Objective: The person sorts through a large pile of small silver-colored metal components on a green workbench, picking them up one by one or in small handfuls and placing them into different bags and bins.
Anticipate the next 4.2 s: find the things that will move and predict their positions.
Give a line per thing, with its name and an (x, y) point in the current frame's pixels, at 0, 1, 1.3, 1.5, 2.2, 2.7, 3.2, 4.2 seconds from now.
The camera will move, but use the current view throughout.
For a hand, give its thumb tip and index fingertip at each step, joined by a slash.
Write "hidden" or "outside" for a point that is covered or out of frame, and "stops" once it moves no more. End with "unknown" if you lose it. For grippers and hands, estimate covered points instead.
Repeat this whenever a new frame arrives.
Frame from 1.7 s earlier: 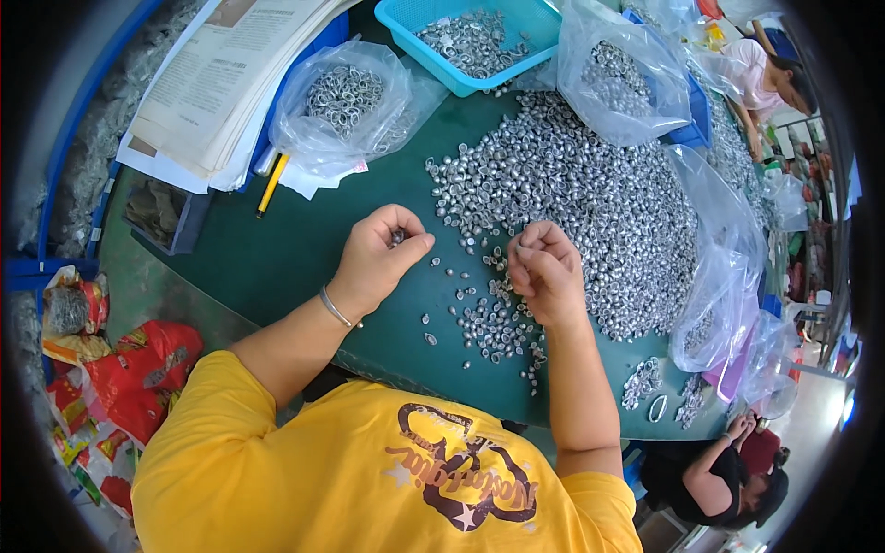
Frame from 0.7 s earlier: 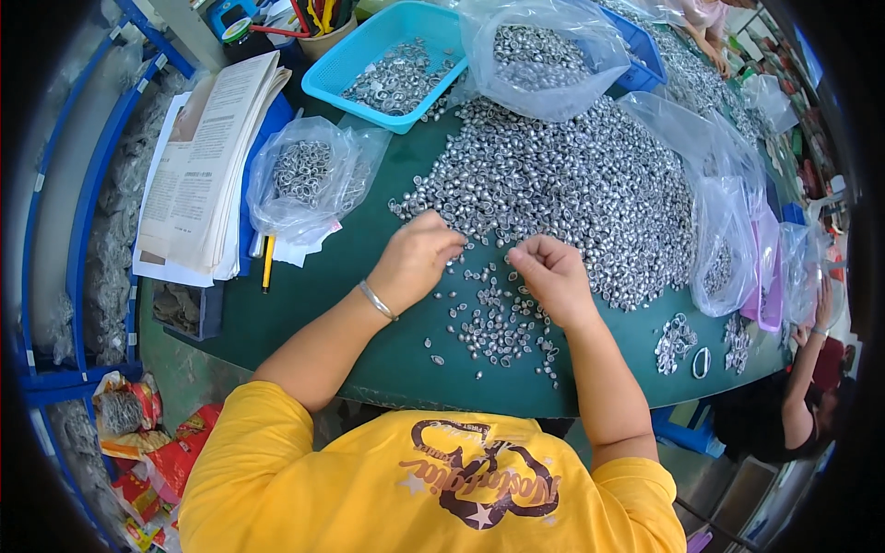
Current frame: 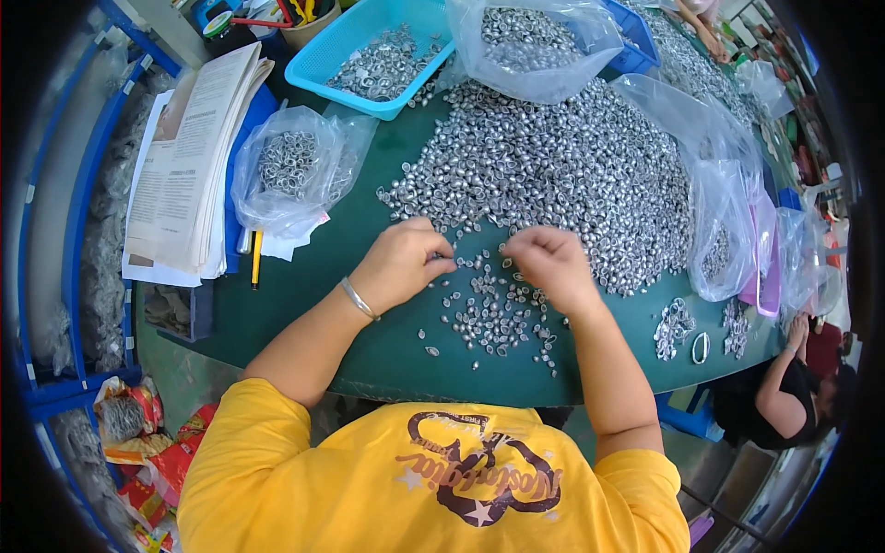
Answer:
left hand: (447, 262)/(444, 256) (500, 251)/(504, 245) (523, 253)/(526, 249) (511, 248)/(508, 245) (520, 254)/(523, 247) (507, 227)/(511, 223) (506, 257)/(508, 257) (516, 263)/(510, 257)
right hand: (514, 247)/(506, 252) (524, 259)/(524, 258) (551, 265)/(546, 266) (537, 349)/(541, 339) (559, 338)/(562, 333) (573, 290)/(567, 287) (553, 268)/(550, 262) (564, 250)/(555, 244)

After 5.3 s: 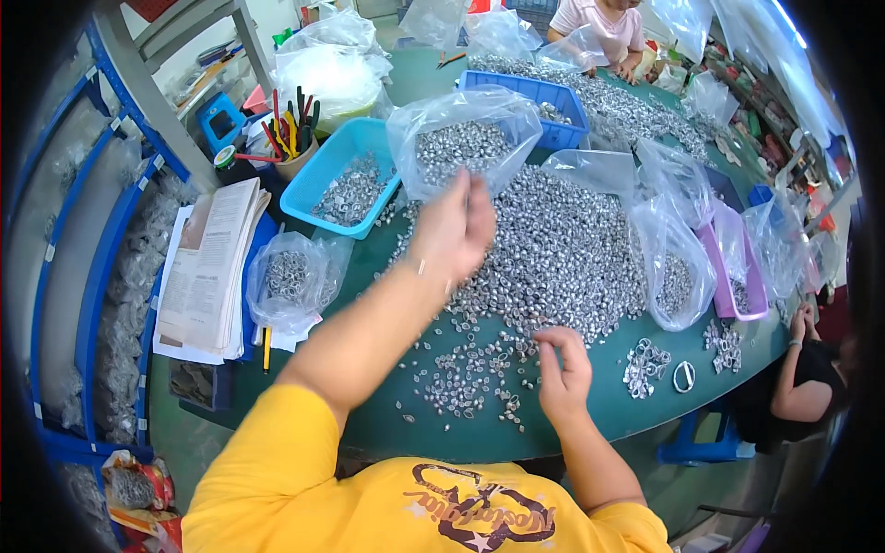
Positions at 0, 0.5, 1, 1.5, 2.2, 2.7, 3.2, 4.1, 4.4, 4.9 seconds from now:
large clear plastic bag of silver beads: (463, 142) (463, 142) (463, 142) (463, 142) (463, 142) (463, 142) (463, 142) (448, 154) (459, 151) (463, 154)
small silver metal piece: hidden hidden hidden hidden (510, 333) (713, 216) hidden hidden hidden hidden
left hand: (458, 179)/(472, 191) (441, 147)/(445, 145) (448, 162)/(445, 161) (458, 162)/(454, 161) (499, 338)/(497, 313) (436, 346)/(439, 341) (431, 232)/(433, 186) (406, 197)/(403, 197) (412, 199)/(407, 196) (373, 147)/(361, 141)
right hand: (540, 347)/(535, 340) (571, 387)/(568, 381) (560, 396)/(560, 391) (569, 390)/(567, 385) (511, 340)/(526, 309) (712, 227)/(714, 221) (530, 188)/(516, 165) (457, 160)/(450, 150) (424, 155)/(419, 145) (424, 150)/(423, 147)

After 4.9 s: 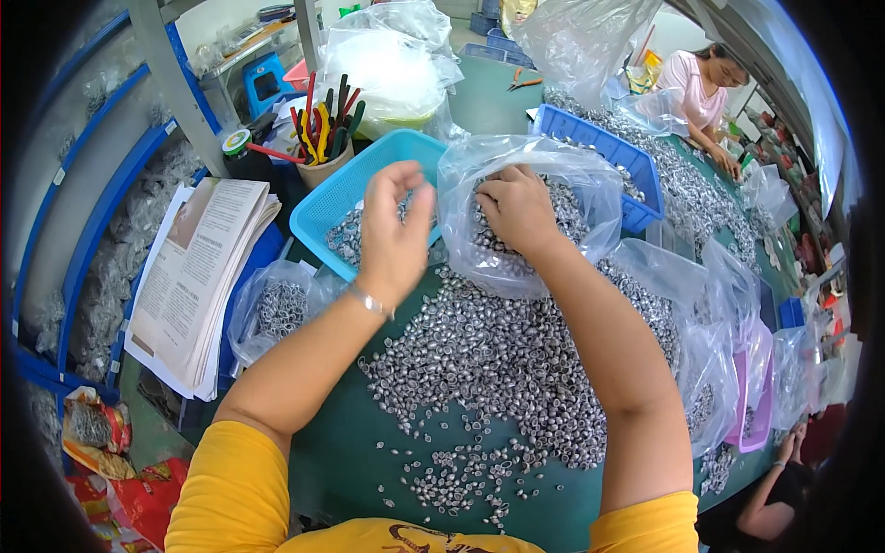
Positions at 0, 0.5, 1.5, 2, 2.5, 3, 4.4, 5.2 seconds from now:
large clear plastic bag of silver beads: (528, 214) (533, 214) (526, 217) (535, 222) (535, 225) stops
left hand: (428, 187)/(413, 172) (443, 161)/(457, 173) (480, 223)/(452, 174) (485, 185)/(485, 173) (475, 198)/(482, 190) (465, 406)/(481, 394) (455, 490)/(460, 486) (461, 458)/(464, 455)
right hand: (485, 197)/(484, 193) (482, 196)/(483, 192) (507, 225)/(507, 181) (535, 252)/(524, 237) (477, 309)/(477, 268) (516, 489)/(520, 459) (497, 492)/(496, 489) (488, 507)/(486, 505)

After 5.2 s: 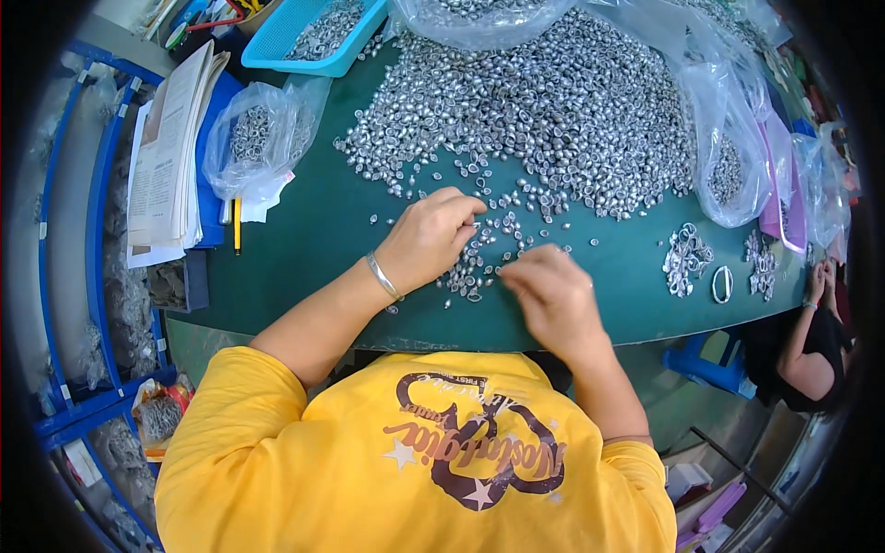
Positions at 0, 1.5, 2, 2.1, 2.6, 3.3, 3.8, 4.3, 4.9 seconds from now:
handful of small metal rings: hidden (406, 241) (423, 242) (424, 247) hidden hidden hidden hidden hidden
left hand: (472, 226)/(474, 220) (382, 196)/(432, 199) (398, 196)/(448, 202) (401, 203)/(446, 205) (292, 129)/(273, 123) (397, 319)/(398, 307) (430, 248)/(434, 241) (439, 248)/(444, 230) (462, 229)/(466, 211)
right hand: (516, 281)/(512, 274) (462, 148)/(463, 145) (482, 178)/(473, 170) (451, 218)/(439, 207) (566, 257)/(564, 250) (516, 295)/(511, 284) (529, 281)/(527, 273) (488, 245)/(483, 228) (492, 213)/(490, 205)

